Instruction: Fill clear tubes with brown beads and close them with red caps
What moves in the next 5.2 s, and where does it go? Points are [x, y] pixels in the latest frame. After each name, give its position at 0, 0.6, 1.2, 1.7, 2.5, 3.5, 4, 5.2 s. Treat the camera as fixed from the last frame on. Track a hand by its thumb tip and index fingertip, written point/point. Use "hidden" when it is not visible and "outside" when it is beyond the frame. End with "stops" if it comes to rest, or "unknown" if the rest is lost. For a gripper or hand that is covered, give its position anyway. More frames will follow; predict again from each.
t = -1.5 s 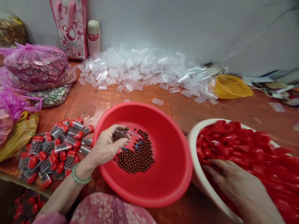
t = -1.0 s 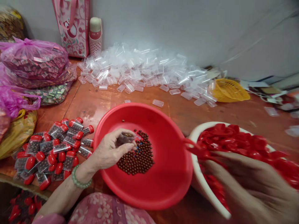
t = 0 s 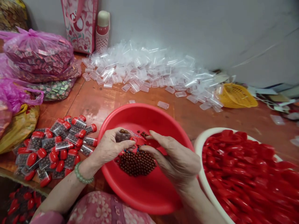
clear tube of brown beads: [122, 136] [126, 138] [126, 142] [126, 141] [125, 139] [124, 146] [125, 148] [67, 143]
red cap: [142, 142] [147, 133] [131, 132] [134, 133] [145, 131] [128, 135] [129, 136] [73, 136]
left hand: [138, 143]/[132, 139] [139, 145]/[136, 141] [139, 150]/[137, 147] [139, 149]/[137, 144] [135, 146]/[135, 141] [121, 132]/[133, 144] [125, 130]/[136, 150] [76, 134]/[78, 131]
right hand: [144, 145]/[146, 133] [146, 136]/[142, 128] [132, 134]/[129, 130] [135, 136]/[132, 133] [145, 134]/[143, 129] [117, 158]/[126, 133] [119, 151]/[126, 134] [112, 107]/[109, 100]

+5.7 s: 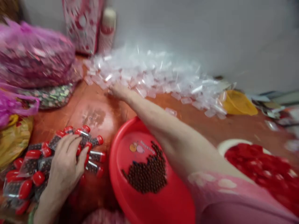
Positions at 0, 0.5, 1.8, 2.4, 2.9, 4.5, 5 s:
clear tube of brown beads: hidden [121, 95] [151, 173] [141, 200] [164, 179] [171, 183] [180, 190]
red plastic basin: [153, 174] [153, 174] [166, 167] [172, 170] [184, 191] stops
left hand: [86, 150]/[84, 140] [123, 161]/[114, 143] [134, 159]/[133, 143] [130, 154]/[131, 140] [153, 183]/[139, 146] [187, 206]/[182, 172] [202, 220]/[194, 185]
right hand: [108, 93]/[111, 94] [129, 83]/[130, 95] [153, 174]/[155, 177] [144, 208]/[133, 200] [161, 191]/[154, 183] [240, 206]/[239, 208] [231, 195]/[224, 200]

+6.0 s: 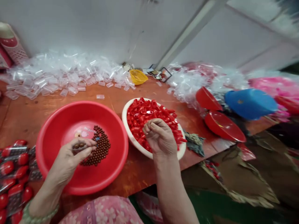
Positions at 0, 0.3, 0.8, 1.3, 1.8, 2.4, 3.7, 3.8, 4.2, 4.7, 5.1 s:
clear tube of brown beads: [79, 148] [81, 152] [63, 153] [69, 151] [66, 152] [71, 149] [66, 153] [67, 152] [67, 150] stops
red cap: [146, 129] [96, 139] [92, 138] [79, 136] [64, 148] [62, 157] [40, 146] [41, 147] [47, 142] [44, 139] [44, 143]
left hand: [95, 147]/[91, 145] [95, 151]/[93, 150] [74, 150]/[74, 149] [78, 151]/[78, 150] [81, 154]/[76, 151] [78, 152]/[78, 149] [63, 169]/[77, 147] [64, 169]/[78, 148] [70, 157]/[79, 148] [72, 157]/[79, 148] [73, 151]/[78, 147]
right hand: [150, 125]/[152, 124] [131, 129]/[133, 127] [99, 141]/[98, 138] [82, 135]/[85, 127] [83, 133]/[83, 129] [79, 148]/[78, 140] [62, 140]/[62, 136] [62, 141]/[61, 137] [68, 138]/[65, 136] [65, 136]/[63, 134] [65, 138]/[63, 136]

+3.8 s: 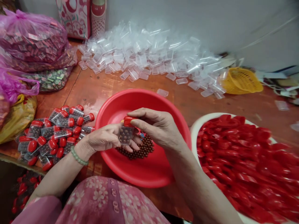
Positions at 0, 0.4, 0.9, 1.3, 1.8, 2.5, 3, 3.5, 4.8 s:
clear tube of brown beads: [126, 134] [126, 131] [126, 130] [125, 129] [123, 128] [125, 129] [145, 107] [122, 121] hidden
red cap: [129, 121] [133, 119] [132, 115] [126, 118] [121, 117] [121, 116] [147, 94] [123, 108] hidden
left hand: [121, 148]/[138, 135] [129, 140]/[138, 135] [133, 142]/[138, 135] [135, 136]/[134, 133] [134, 132]/[132, 136] [124, 117]/[132, 126] [110, 108]/[120, 112] [116, 105]/[133, 115] [96, 103]/[113, 110]
right hand: [131, 121]/[128, 117] [134, 121]/[131, 117] [133, 118]/[130, 114] [129, 120]/[127, 117] [127, 122]/[127, 120] [120, 134]/[125, 116] [127, 118]/[139, 98] [117, 128]/[122, 105] unknown

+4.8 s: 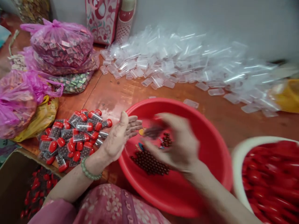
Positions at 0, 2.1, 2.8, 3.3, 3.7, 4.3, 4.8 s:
clear plastic tube: hidden [154, 78] [181, 103] [165, 126] [166, 128] [163, 126] [171, 157]
clear plastic tube: hidden hidden hidden [156, 86] [154, 132] hidden hidden
left hand: [125, 111]/[141, 120] [146, 91]/[147, 88] [155, 106]/[155, 106] [166, 95]/[160, 88] [149, 138]/[151, 133] [141, 133]/[143, 130] [141, 128]/[141, 133]

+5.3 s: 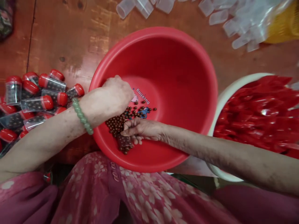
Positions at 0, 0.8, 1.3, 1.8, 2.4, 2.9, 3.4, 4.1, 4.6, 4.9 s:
clear plastic tube: [125, 142] [162, 119] [176, 119] [177, 115] [177, 109] [146, 105] [141, 98] [136, 91] hidden hidden
clear plastic tube: hidden hidden hidden hidden [159, 112] [140, 73] [130, 74] [128, 74] [127, 64] [122, 65]
red plastic basin: [153, 100] [151, 110] [147, 108] [147, 106] [147, 124] stops
left hand: [119, 96]/[122, 104] [120, 90]/[115, 96] [129, 84]/[122, 89] [126, 135]/[127, 143] [155, 132]/[175, 127] [156, 86]/[154, 73] [144, 90]/[142, 74] [132, 87]/[139, 76] [133, 79]/[139, 66] [130, 78]/[134, 63]
right hand: [118, 138]/[128, 134] [163, 110]/[164, 114] [187, 105]/[176, 112] [187, 104]/[177, 108] [183, 95]/[171, 102] [137, 97]/[136, 99] [129, 88]/[131, 92] [144, 83]/[128, 86] [117, 103]/[113, 99] [106, 103]/[100, 102]

